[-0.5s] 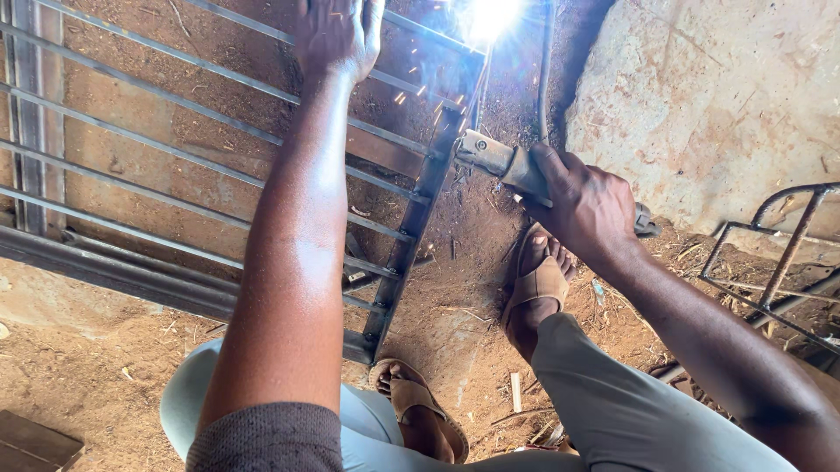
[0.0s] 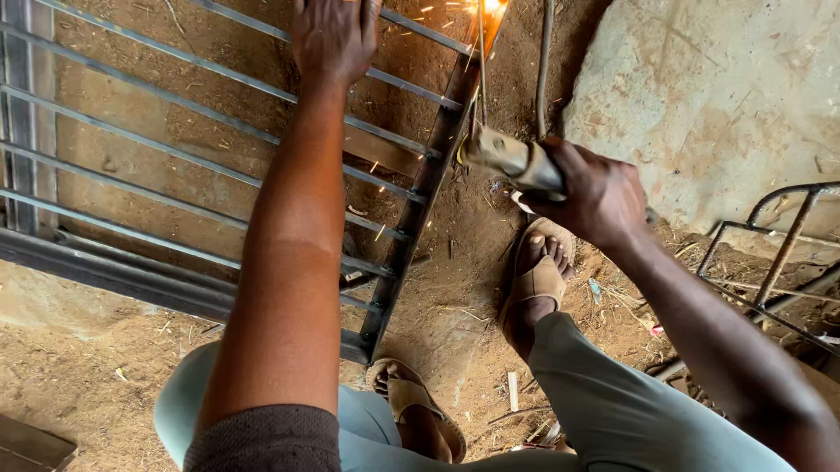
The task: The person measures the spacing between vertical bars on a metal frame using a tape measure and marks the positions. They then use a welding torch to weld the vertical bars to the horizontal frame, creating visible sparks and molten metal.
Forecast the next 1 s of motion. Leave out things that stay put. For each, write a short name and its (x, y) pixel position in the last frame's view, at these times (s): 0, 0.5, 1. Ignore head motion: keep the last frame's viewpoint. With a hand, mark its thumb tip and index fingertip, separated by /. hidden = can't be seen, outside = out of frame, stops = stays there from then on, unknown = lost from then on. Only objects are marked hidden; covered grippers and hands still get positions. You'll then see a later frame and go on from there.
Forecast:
welding electrode holder with rod: (528, 164) (714, 157) (763, 140)
right hand: (527, 202)/(549, 143) (646, 186)/(727, 147) (708, 173)/(776, 122)

